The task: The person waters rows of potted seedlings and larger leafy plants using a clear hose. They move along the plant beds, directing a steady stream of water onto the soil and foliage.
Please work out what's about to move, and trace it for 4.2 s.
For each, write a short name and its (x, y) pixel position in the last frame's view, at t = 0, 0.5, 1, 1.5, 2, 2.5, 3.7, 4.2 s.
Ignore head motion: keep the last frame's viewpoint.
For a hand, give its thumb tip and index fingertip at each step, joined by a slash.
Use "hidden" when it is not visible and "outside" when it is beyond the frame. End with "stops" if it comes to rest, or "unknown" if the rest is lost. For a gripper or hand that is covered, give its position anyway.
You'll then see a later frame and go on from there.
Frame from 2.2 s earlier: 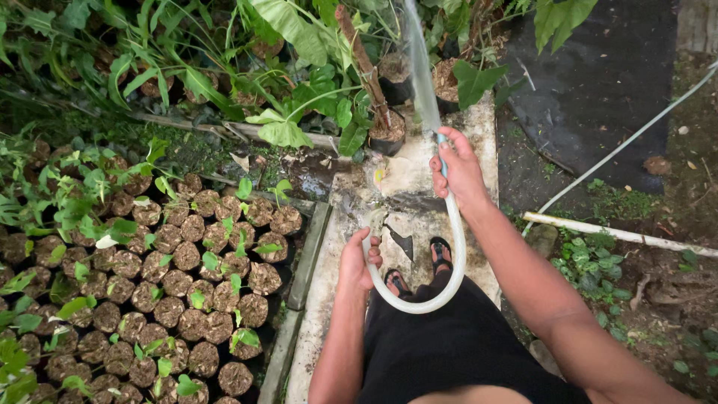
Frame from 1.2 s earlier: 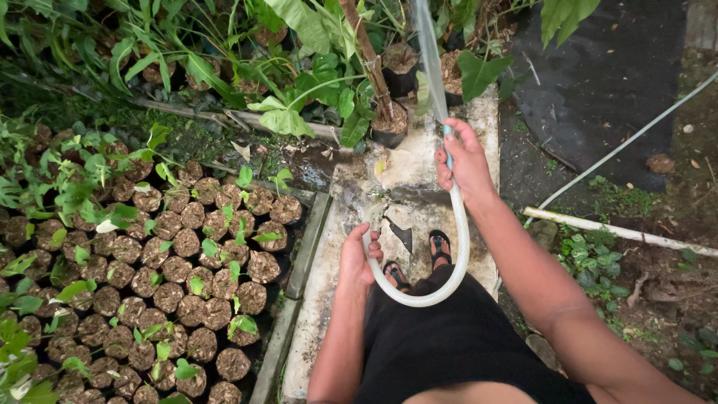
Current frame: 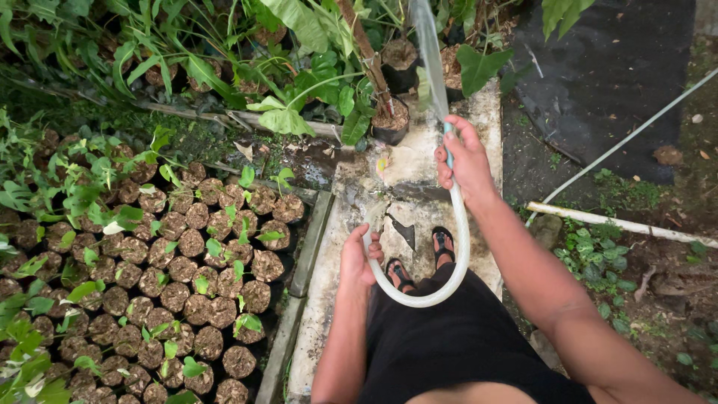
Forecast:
right hand: (448, 135)/(445, 121) (439, 145)/(435, 133) (437, 145)/(431, 133) (438, 148)/(433, 136) (438, 148)/(434, 133) (427, 162)/(421, 151) (416, 172)/(412, 161) (416, 170)/(411, 160)

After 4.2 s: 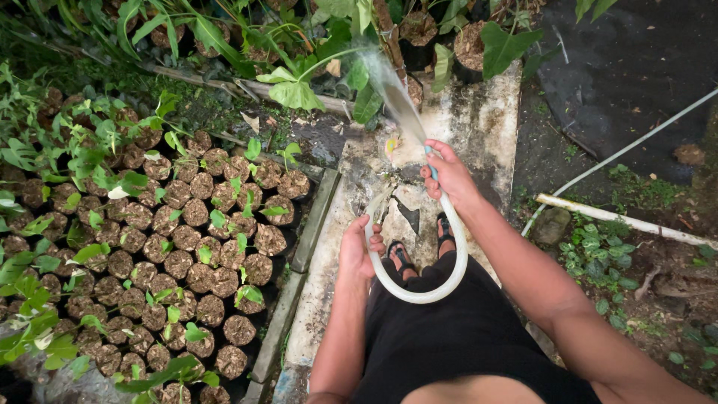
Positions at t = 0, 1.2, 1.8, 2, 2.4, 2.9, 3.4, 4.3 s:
right hand: (429, 156)/(425, 144) (402, 157)/(396, 147) (397, 158)/(391, 147) (402, 158)/(396, 148) (439, 170)/(438, 161) (446, 177)/(445, 169) (445, 176)/(444, 167) (447, 175)/(444, 162)

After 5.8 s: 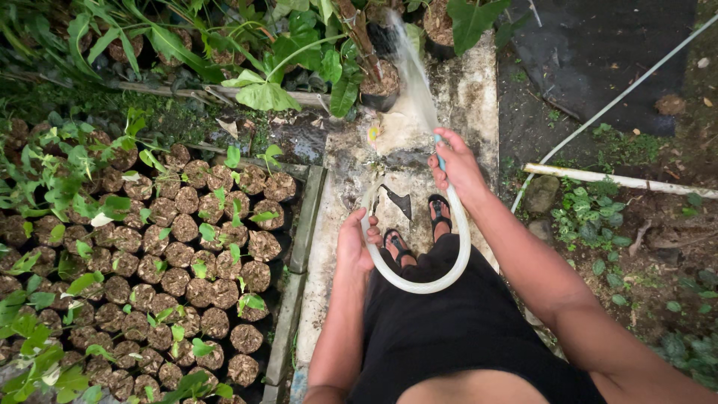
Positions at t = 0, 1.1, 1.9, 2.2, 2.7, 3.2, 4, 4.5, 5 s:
right hand: (439, 145)/(433, 132) (440, 142)/(435, 130) (448, 135)/(443, 123) (448, 135)/(443, 122) (453, 129)/(449, 113) (457, 128)/(451, 113) stops

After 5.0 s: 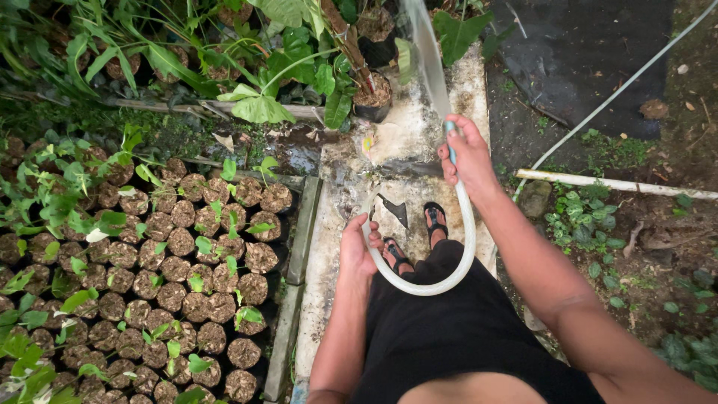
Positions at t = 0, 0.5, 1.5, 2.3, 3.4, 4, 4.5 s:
right hand: (451, 133)/(445, 119) (451, 134)/(446, 119) (452, 134)/(447, 120) (451, 136)/(447, 123) (451, 136)/(447, 123) (448, 137)/(444, 125) (444, 151)/(441, 140)

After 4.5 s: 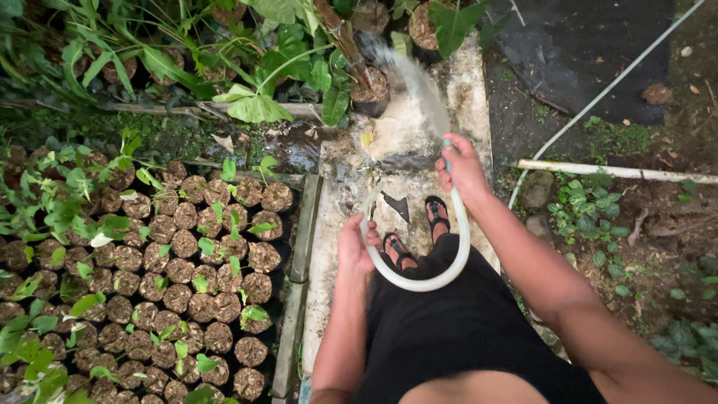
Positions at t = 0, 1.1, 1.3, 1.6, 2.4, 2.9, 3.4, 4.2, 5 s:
clear hose with blue tip: (421, 285) (422, 285) (421, 285) (422, 285) (421, 284) (422, 285) (423, 284) (461, 287) (464, 289)
left hand: (359, 213)/(365, 217) (360, 217)/(366, 221) (360, 217)/(366, 220) (361, 216)/(366, 219) (363, 214)/(369, 215) (363, 213)/(368, 215) (364, 213)/(369, 216) (405, 211)/(405, 220) (408, 215)/(408, 220)
right hand: (445, 149)/(443, 138) (454, 149)/(453, 136) (455, 148)/(453, 135) (455, 149)/(455, 137) (458, 149)/(457, 137) (459, 150)/(458, 139) (461, 147)/(461, 135) (502, 136)/(502, 124) (505, 139)/(503, 128)

